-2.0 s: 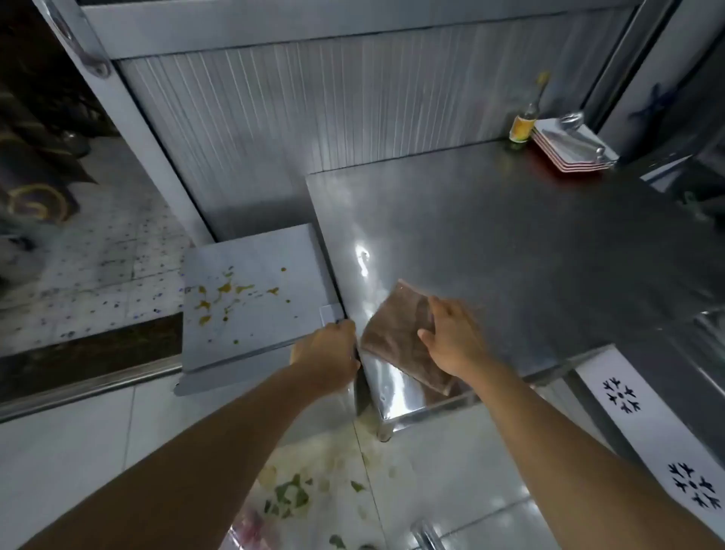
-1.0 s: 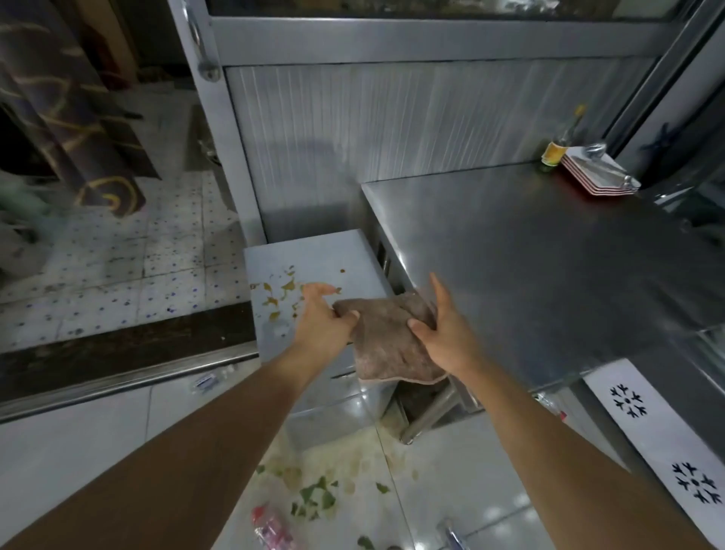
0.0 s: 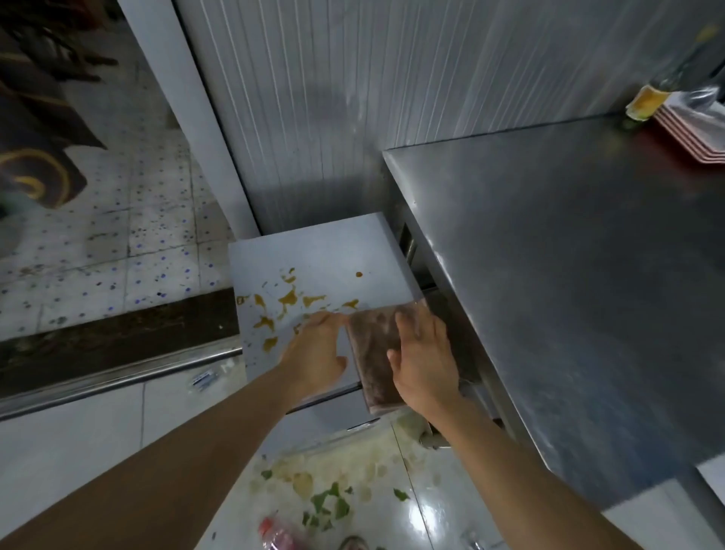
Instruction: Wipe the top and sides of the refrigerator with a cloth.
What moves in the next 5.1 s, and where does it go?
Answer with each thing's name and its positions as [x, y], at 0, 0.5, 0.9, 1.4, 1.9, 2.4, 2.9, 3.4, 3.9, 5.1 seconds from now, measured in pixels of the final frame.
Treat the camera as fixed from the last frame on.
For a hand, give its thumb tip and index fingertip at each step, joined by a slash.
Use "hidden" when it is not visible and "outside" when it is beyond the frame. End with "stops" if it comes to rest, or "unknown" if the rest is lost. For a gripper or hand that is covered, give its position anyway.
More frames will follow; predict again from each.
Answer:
brown cloth: [387, 354] [397, 319] [365, 243] [361, 294] [354, 243] [261, 270] [304, 283] [333, 342] [396, 311] [419, 366]
left hand: [343, 356]/[347, 311] [317, 275]/[332, 246] [312, 264]/[323, 238] [273, 267]/[284, 238] [261, 264]/[269, 240] [205, 266]/[212, 244] [228, 275]/[251, 259] [272, 294]/[294, 273] [276, 299]/[295, 275] [296, 327]/[321, 309]
right hand: [385, 346]/[398, 306] [367, 315]/[389, 290] [347, 238]/[359, 213] [339, 291]/[357, 269] [336, 226]/[344, 215] [229, 278]/[230, 242] [281, 283]/[296, 250] [308, 336]/[331, 304] [375, 299]/[404, 273] [403, 379]/[420, 349]

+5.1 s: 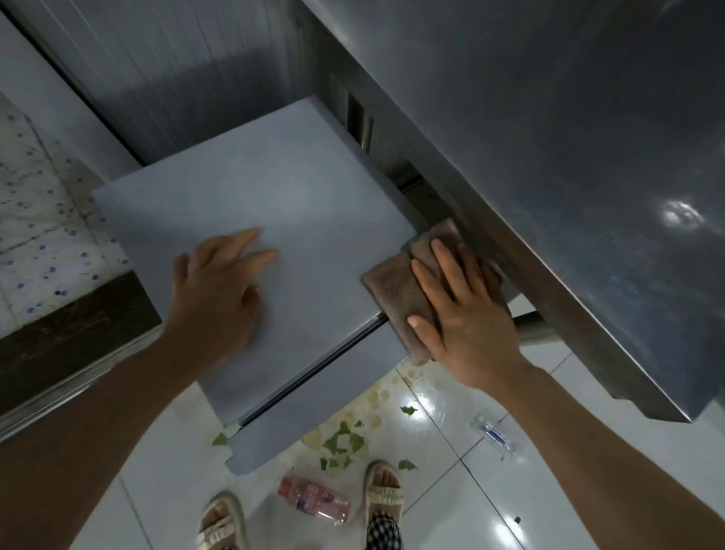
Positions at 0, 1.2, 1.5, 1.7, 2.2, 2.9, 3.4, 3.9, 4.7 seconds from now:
brown cloth: [426, 289] [224, 328] [183, 257] [240, 353] [385, 301] [276, 340] [274, 343] [319, 323] [391, 304]
left hand: [246, 287]/[273, 252] [101, 321]/[117, 261] [81, 331]/[92, 273] [113, 343]/[125, 284] [209, 344]/[229, 302] [184, 373]/[185, 308] [230, 374]/[212, 349] [271, 319]/[260, 280] [323, 274]/[336, 224]
right hand: [412, 311]/[420, 267] [172, 337]/[183, 277] [142, 288]/[129, 224] [206, 392]/[190, 318] [366, 303]/[391, 253] [227, 351]/[250, 281] [306, 322]/[325, 309] [326, 306]/[351, 187] [420, 335]/[406, 278]

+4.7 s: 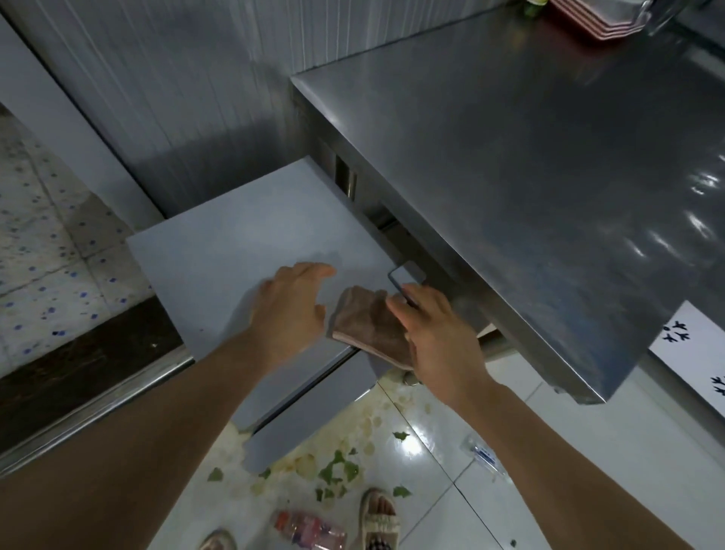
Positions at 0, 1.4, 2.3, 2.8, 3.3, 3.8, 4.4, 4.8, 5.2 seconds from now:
brown cloth: [376, 324] [335, 211] [280, 186] [270, 196] [167, 262] [316, 251] [323, 307] [324, 329] [312, 295]
left hand: [320, 301]/[329, 261] [257, 243]/[249, 215] [215, 246]/[204, 215] [159, 292]/[147, 260] [95, 313]/[81, 280] [180, 318]/[180, 284] [212, 356]/[221, 319] [233, 399]/[226, 357] [235, 404]/[212, 360]
right hand: [401, 349]/[387, 302] [324, 217]/[342, 184] [268, 179]/[268, 168] [261, 193]/[260, 170] [149, 276]/[118, 240] [305, 245]/[309, 213] [312, 310]/[319, 269] [313, 345]/[310, 304] [298, 304]/[296, 261]

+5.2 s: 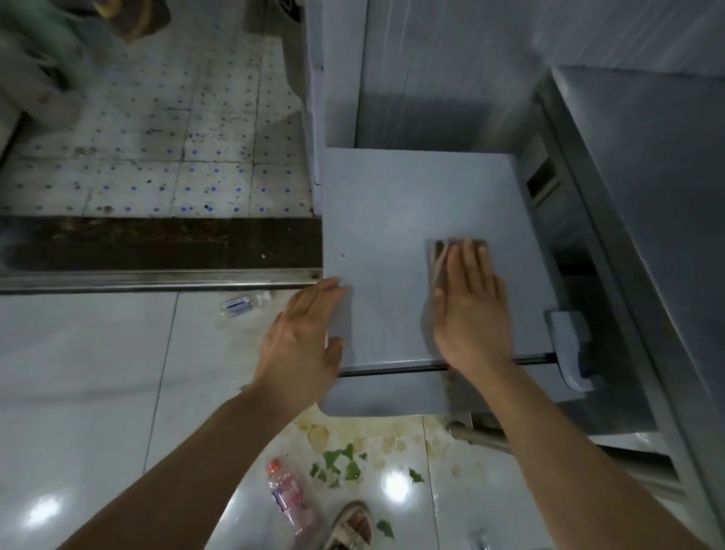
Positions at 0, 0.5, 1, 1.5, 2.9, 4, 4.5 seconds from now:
brown cloth: [459, 284] [339, 280] [484, 384] [433, 397] [554, 395] [427, 411] [495, 412]
left hand: [338, 337]/[342, 285] [271, 370]/[276, 311] [328, 406]/[350, 349] [354, 411]/[356, 361] [406, 425]/[410, 397] [371, 416]/[378, 401] [344, 430]/[340, 409]
right hand: [441, 283]/[461, 243] [321, 299]/[310, 249] [474, 384]/[485, 336] [415, 414]/[420, 361] [541, 394]/[587, 387] [401, 407]/[427, 415] [473, 403]/[517, 412]

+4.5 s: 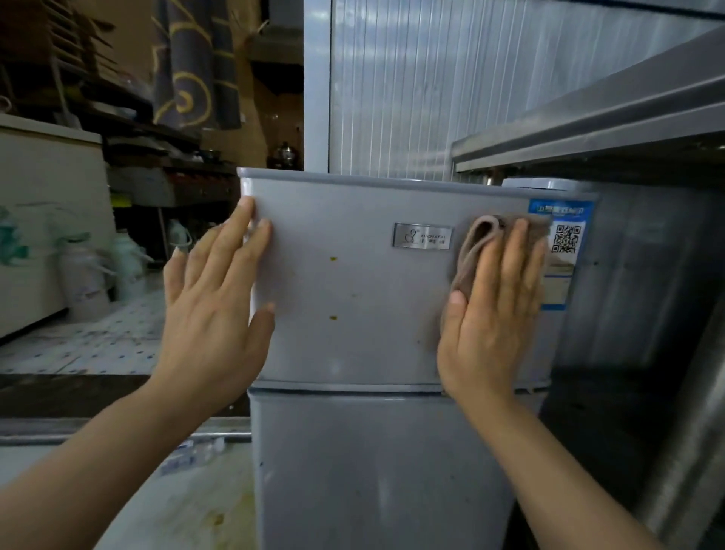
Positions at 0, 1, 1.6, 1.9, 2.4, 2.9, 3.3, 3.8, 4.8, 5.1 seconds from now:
brown cloth: [493, 270] [267, 264] [280, 388] [408, 385] [319, 392] [541, 395] [506, 483] [417, 496] [321, 430] [296, 453]
left hand: [271, 308]/[267, 221] [196, 349]/[161, 250] [193, 427]/[186, 342] [235, 432]/[236, 349] [254, 426]/[255, 352] [285, 417]/[246, 358] [280, 416]/[243, 361] [267, 456]/[259, 430] [226, 491]/[229, 434] [201, 490]/[201, 434]
right hand: [463, 283]/[508, 230] [299, 282]/[242, 236] [287, 419]/[231, 385] [423, 414]/[379, 382] [331, 412]/[288, 381] [523, 396]/[570, 362] [482, 485]/[523, 454] [395, 523]/[385, 485] [324, 448]/[286, 420] [325, 459]/[257, 443]

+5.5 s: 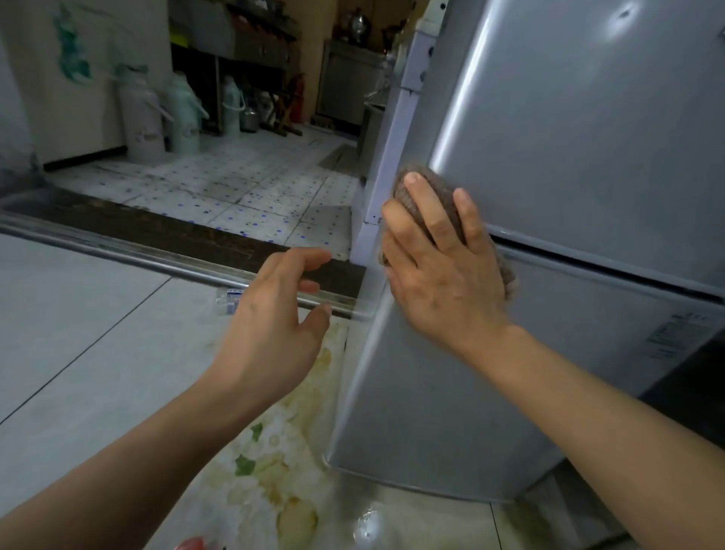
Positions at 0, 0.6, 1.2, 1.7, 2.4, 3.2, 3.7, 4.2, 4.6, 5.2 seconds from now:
brown cloth: [436, 227] [422, 342] [493, 375] [504, 421] [628, 405] [584, 428] [490, 450] [426, 461] [400, 445] [377, 372]
left hand: [328, 299]/[331, 249] [326, 362]/[340, 318] [392, 355]/[370, 326] [387, 357]/[361, 327] [378, 377]/[355, 355] [372, 395]/[345, 362] [362, 401]/[348, 398] [359, 403]/[347, 397] [329, 443]/[346, 392] [288, 449]/[297, 413]
right hand: [398, 241]/[394, 212] [440, 352]/[394, 323] [481, 382]/[477, 362] [508, 445]/[493, 426] [593, 418]/[638, 387] [561, 427]/[619, 414] [497, 459]/[468, 442] [429, 480]/[400, 461] [397, 459]/[369, 443] [366, 393]/[349, 376]

